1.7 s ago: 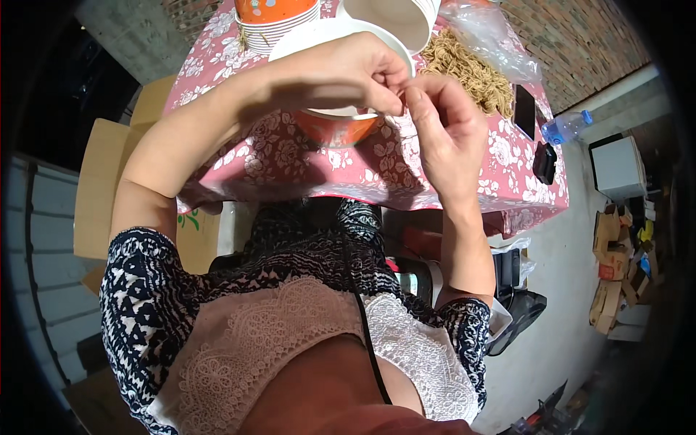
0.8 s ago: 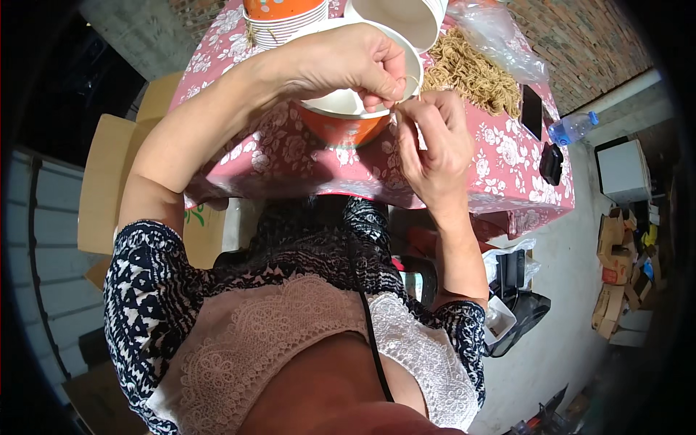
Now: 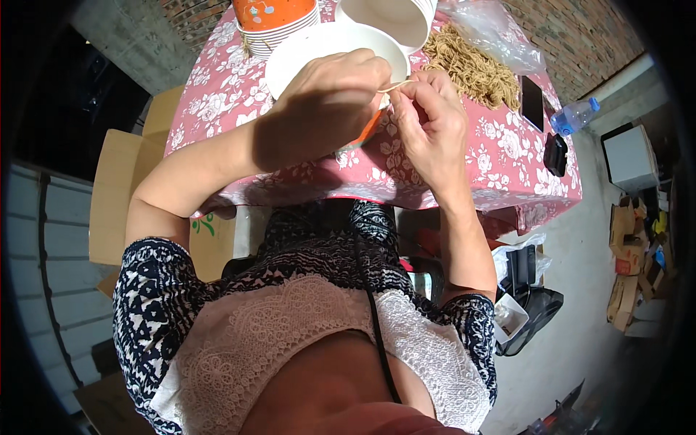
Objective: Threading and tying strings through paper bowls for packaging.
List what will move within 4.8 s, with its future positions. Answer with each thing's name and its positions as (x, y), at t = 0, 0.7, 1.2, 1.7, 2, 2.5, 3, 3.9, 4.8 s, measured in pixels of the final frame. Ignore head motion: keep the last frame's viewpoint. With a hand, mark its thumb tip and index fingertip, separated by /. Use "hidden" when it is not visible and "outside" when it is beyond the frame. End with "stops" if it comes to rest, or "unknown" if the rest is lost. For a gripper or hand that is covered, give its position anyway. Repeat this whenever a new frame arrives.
orange paper bowl: (335, 83) (342, 78) (345, 81) (341, 77) (343, 76) (344, 77) (346, 77) (348, 76) (330, 71)
tan twine string: (394, 86) (386, 91) (385, 99) (391, 98) (400, 99) (394, 96) (394, 111) (384, 99) (353, 37)
left hand: (379, 90)/(382, 89) (374, 95)/(375, 90) (368, 81)/(359, 88) (383, 92)/(383, 84) (388, 97)/(389, 86) (386, 103)/(386, 87) (384, 110)/(379, 99) (308, 42)/(332, 36) (405, 90)/(424, 73)
right hand: (398, 96)/(399, 90) (391, 107)/(394, 100) (400, 143)/(390, 126) (403, 113)/(402, 116) (409, 99)/(398, 106) (400, 100)/(388, 109) (406, 102)/(386, 111) (417, 168)/(413, 165) (473, 142)/(451, 146)

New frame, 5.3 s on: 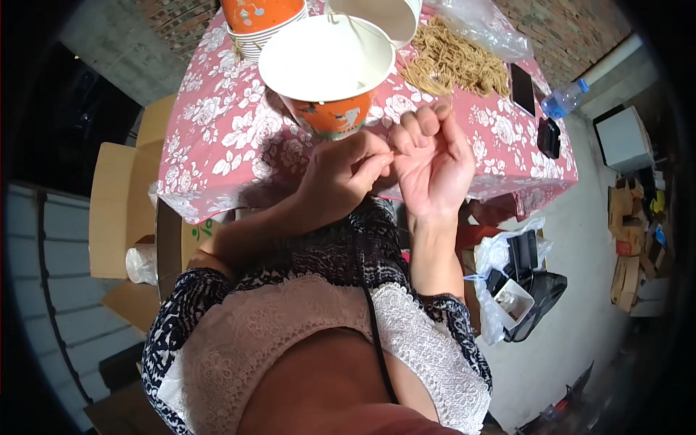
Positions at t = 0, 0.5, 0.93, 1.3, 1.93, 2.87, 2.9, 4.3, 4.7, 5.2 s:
tan twine string: (357, 48) (353, 41) (358, 32) (378, 85) (370, 88) (375, 87) stops
left hand: (386, 161)/(379, 157) (337, 160)/(339, 159) (292, 97)/(299, 83) (328, 112)/(331, 102) (343, 94)/(347, 95) (353, 99)/(361, 101) (353, 100)/(361, 101) (349, 55)/(332, 63) (345, 84)/(343, 85) (355, 98)/(356, 98)
right hand: (454, 111)/(443, 110) (367, 173)/(368, 162) (503, 162)/(504, 159) (402, 126)/(406, 123) (379, 117)/(381, 115) (370, 114)/(374, 111) (370, 116)/(375, 112) (391, 109)/(395, 105) (377, 115)/(380, 111) (371, 108)/(373, 104)

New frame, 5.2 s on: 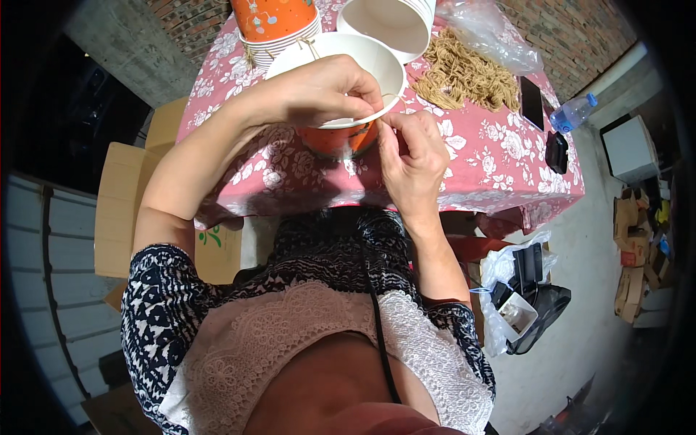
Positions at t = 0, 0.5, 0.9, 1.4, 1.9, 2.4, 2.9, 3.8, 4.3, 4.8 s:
orange paper bowl: (338, 94) (338, 96) (337, 98) (339, 96) (337, 98) (335, 98) (342, 84) (343, 79) (346, 82) (348, 86)
tan twine string: (389, 98) (365, 93) (394, 107) (383, 53) (385, 89) (380, 91) (379, 87) (370, 105) (374, 109) (369, 111)
left hand: (368, 114)/(368, 113) (359, 79)/(351, 91) (380, 91)/(376, 98) (386, 102)/(388, 100) (388, 104)/(383, 104) (379, 111)/(376, 102) (373, 96)/(372, 89) (367, 78)/(362, 88) (370, 87)/(360, 96) (365, 112)/(359, 113)
right hand: (383, 124)/(386, 120) (413, 126)/(415, 100) (418, 110)/(415, 79) (425, 58)/(419, 26) (399, 103)/(404, 99) (401, 104)/(396, 96) (390, 103)/(386, 88) (381, 135)/(385, 131) (392, 125)/(395, 117) (377, 122)/(382, 117)

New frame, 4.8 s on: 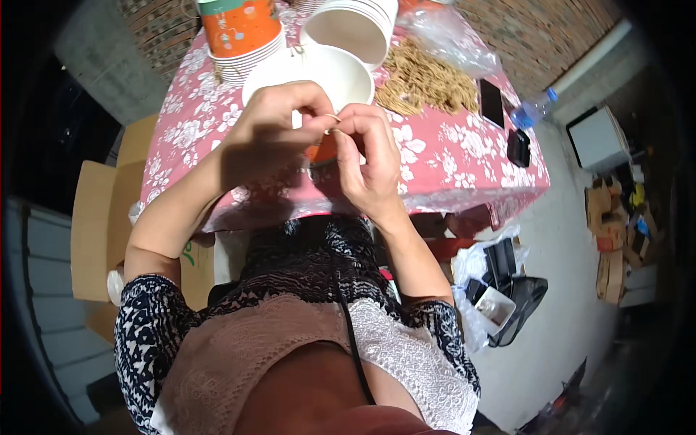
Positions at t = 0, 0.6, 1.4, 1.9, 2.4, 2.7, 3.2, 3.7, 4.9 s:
orange paper bowl: (311, 98) (314, 102) (318, 103) (319, 103) (321, 104) (259, 96) (162, 67) hidden (261, 18)
tan twine string: (332, 122) (337, 101) (336, 98) (337, 99) (352, 98) (306, 43) hidden hidden hidden
left hand: (327, 122)/(322, 124) (326, 141)/(327, 137) (334, 130)/(334, 121) (325, 136)/(323, 135) (263, 84)/(246, 88) (207, 71)/(191, 82) (150, 36)/(146, 39) outside outside
right hand: (340, 132)/(343, 127) (352, 132)/(359, 130) (348, 140)/(347, 138) (352, 138)/(351, 140) (340, 160)/(343, 160) (397, 154)/(391, 137) (410, 141)/(405, 135) (414, 149)/(409, 142) (407, 148)/(402, 143)

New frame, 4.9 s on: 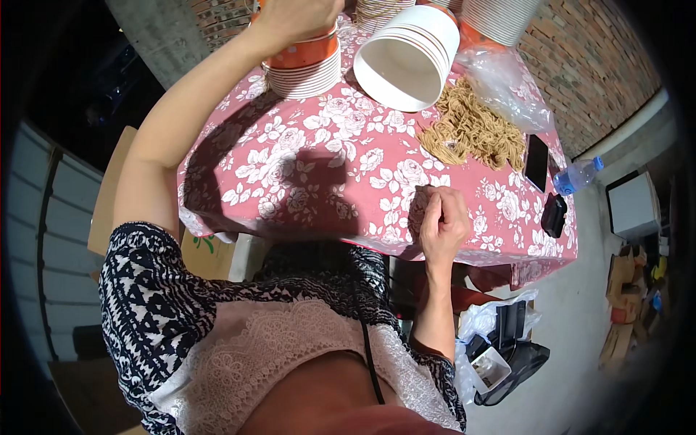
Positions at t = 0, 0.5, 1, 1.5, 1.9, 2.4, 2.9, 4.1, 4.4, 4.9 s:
orange paper bowl: (399, 72) (399, 72) (399, 72) (400, 72) (396, 73) (383, 92) (383, 90) (323, 140) stops
tan twine string: hidden hidden hidden hidden hidden hidden hidden hidden (451, 125) (382, 193)
left hand: outside (219, 0)/outside unknown
right hand: (437, 197)/(433, 191) (439, 200)/(434, 195) (424, 193)/(422, 193) (426, 192)/(424, 192) (424, 198)/(423, 194) (424, 195)/(424, 192) (423, 194)/(423, 192) (463, 131)/(457, 122) (462, 129)/(460, 125) (400, 200)/(402, 199)

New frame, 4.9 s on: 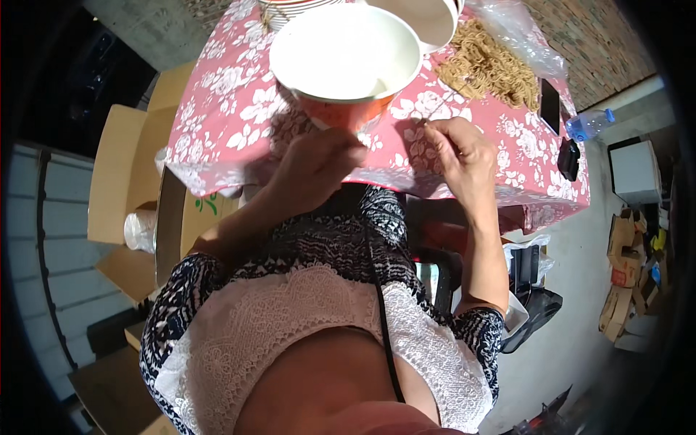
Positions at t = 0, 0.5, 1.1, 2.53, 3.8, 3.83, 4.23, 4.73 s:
orange paper bowl: (347, 65) (347, 65) (347, 65) (361, 70) (347, 67) stops
tan twine string: (411, 124) (373, 162) (405, 123) hidden (392, 88) stops
left hand: (357, 153)/(352, 159) (363, 164)/(357, 174) (354, 148)/(348, 158) (332, 46)/(337, 43) (372, 91)/(369, 93) (374, 90)/(370, 93) (387, 84)/(384, 93) (387, 86)/(378, 89)
right hand: (431, 131)/(433, 130) (373, 176)/(381, 178) (366, 164)/(370, 160) (444, 99)/(443, 84) (390, 93)/(403, 71) (391, 93)/(404, 71) (394, 96)/(403, 67) (394, 91)/(401, 61)

